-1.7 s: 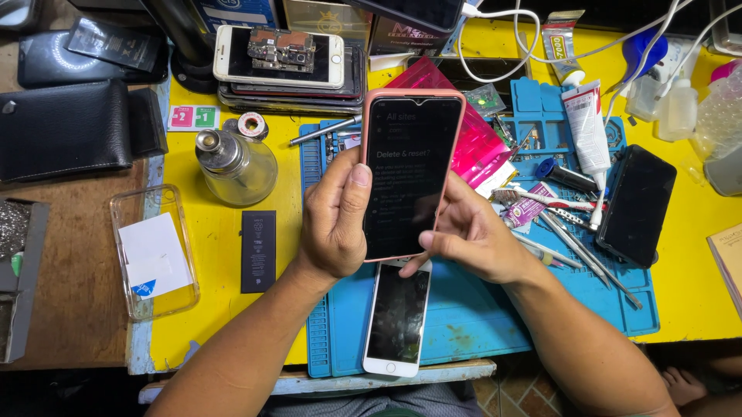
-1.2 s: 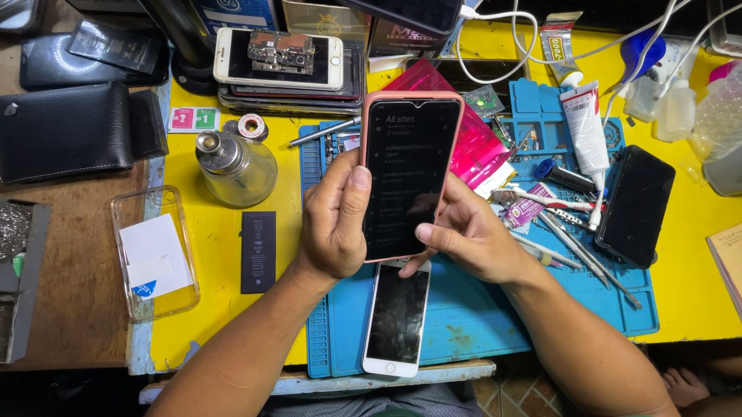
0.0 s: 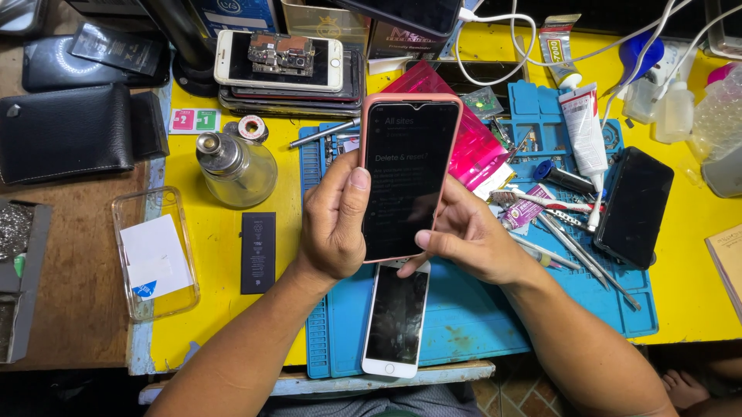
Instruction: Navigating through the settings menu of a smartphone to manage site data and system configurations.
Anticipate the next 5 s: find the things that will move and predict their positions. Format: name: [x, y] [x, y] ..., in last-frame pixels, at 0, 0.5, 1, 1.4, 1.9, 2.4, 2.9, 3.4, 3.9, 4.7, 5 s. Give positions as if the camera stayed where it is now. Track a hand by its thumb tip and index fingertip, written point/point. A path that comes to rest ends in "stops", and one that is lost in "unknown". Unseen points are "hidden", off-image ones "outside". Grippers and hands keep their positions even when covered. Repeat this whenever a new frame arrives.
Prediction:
right hand: [415, 240]/[399, 176] [416, 236]/[399, 181] [411, 246]/[398, 186] [413, 231]/[399, 191] [411, 246]/[397, 188] [413, 227]/[398, 191] stops

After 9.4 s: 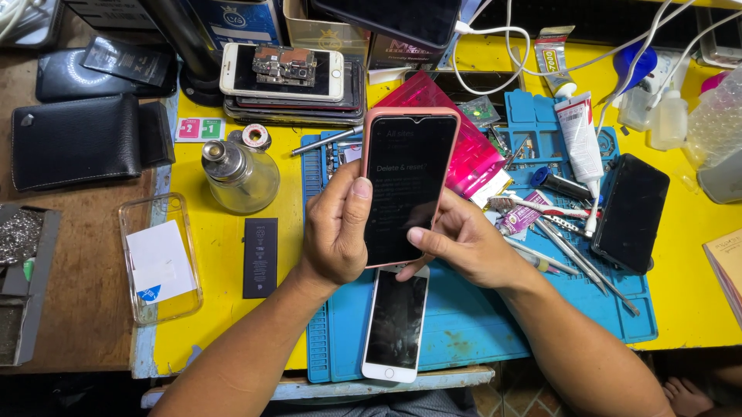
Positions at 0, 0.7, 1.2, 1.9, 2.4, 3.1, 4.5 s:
right hand: [408, 236]/[394, 206] [411, 235]/[395, 207] [410, 254]/[396, 209] [411, 256]/[397, 210] [410, 240]/[395, 208] [412, 249]/[395, 208] [410, 254]/[400, 216]

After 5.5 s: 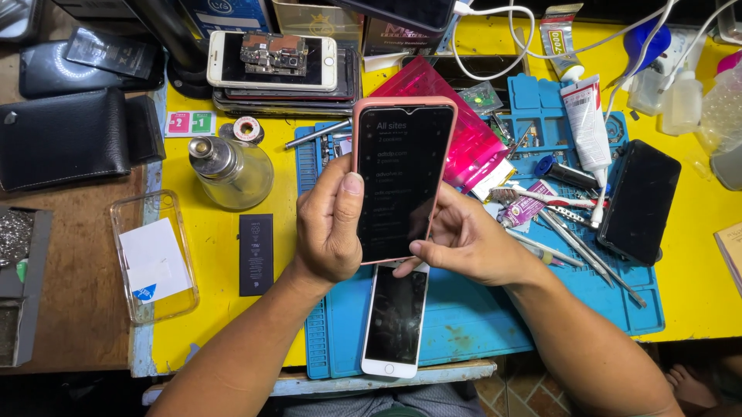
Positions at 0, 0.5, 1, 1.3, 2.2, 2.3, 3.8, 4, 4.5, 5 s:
smartphone in pink case: [399, 181] [401, 180] [398, 180] [399, 180] [387, 199] [385, 199] [393, 183] stops
left hand: [347, 174]/[380, 157] [350, 174]/[386, 162] [343, 175]/[379, 163] [352, 177]/[379, 161] [327, 162]/[365, 161] [326, 163]/[361, 160] [338, 162]/[374, 179] [341, 165]/[375, 179] [342, 167]/[378, 168] [340, 164]/[374, 172]
right hand: [409, 250]/[393, 209] [409, 228]/[392, 203] [412, 249]/[393, 201] [409, 249]/[392, 208] [398, 247]/[385, 219] [403, 252]/[381, 212] [409, 253]/[387, 192] [408, 248]/[387, 197] [404, 233]/[388, 204] [405, 253]/[385, 200]

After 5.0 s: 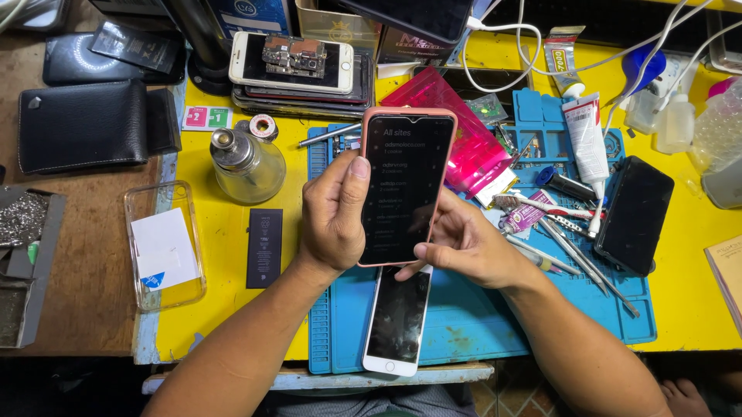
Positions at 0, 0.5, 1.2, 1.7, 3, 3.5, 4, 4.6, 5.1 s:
smartphone in pink case: [403, 186] [406, 187] [406, 187] [402, 186] [404, 188] [405, 188] [394, 198] [401, 185] [399, 185]
left hand: [355, 163]/[386, 173] [357, 165]/[389, 173] [357, 165]/[388, 176] [353, 164]/[383, 176] [356, 165]/[388, 173] [357, 166]/[390, 171] [347, 155]/[377, 143] [352, 156]/[375, 189] [348, 157]/[375, 192]
right hand: [413, 252]/[395, 200] [412, 243]/[397, 204] [412, 236]/[396, 205] [410, 256]/[397, 212] [412, 238]/[395, 206] [409, 229]/[394, 210] [403, 253]/[388, 214] [421, 234]/[400, 203] [409, 255]/[392, 203]

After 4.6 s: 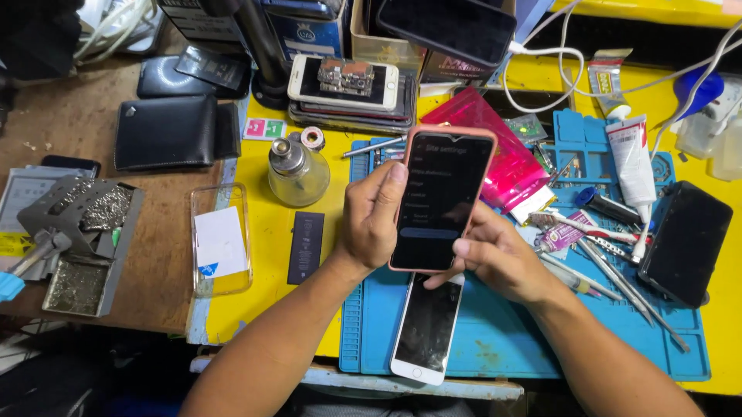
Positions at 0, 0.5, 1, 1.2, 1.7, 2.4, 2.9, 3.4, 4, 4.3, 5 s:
left hand: [396, 170]/[415, 202] [392, 170]/[414, 204] [394, 172]/[410, 209] [396, 172]/[407, 210] [392, 174]/[410, 207] [396, 176]/[410, 211] [394, 176]/[411, 210] [399, 174]/[421, 186] [389, 163]/[418, 173] [385, 166]/[415, 176] [388, 171]/[416, 180]
right hand: [456, 247]/[438, 217] [443, 267]/[430, 216] [448, 254]/[432, 214] [445, 248]/[430, 216] [443, 268]/[431, 224] [444, 255]/[432, 224] [446, 266]/[431, 220] [443, 263]/[427, 218] [448, 269]/[426, 218] [442, 271]/[423, 219] [445, 267]/[429, 226]

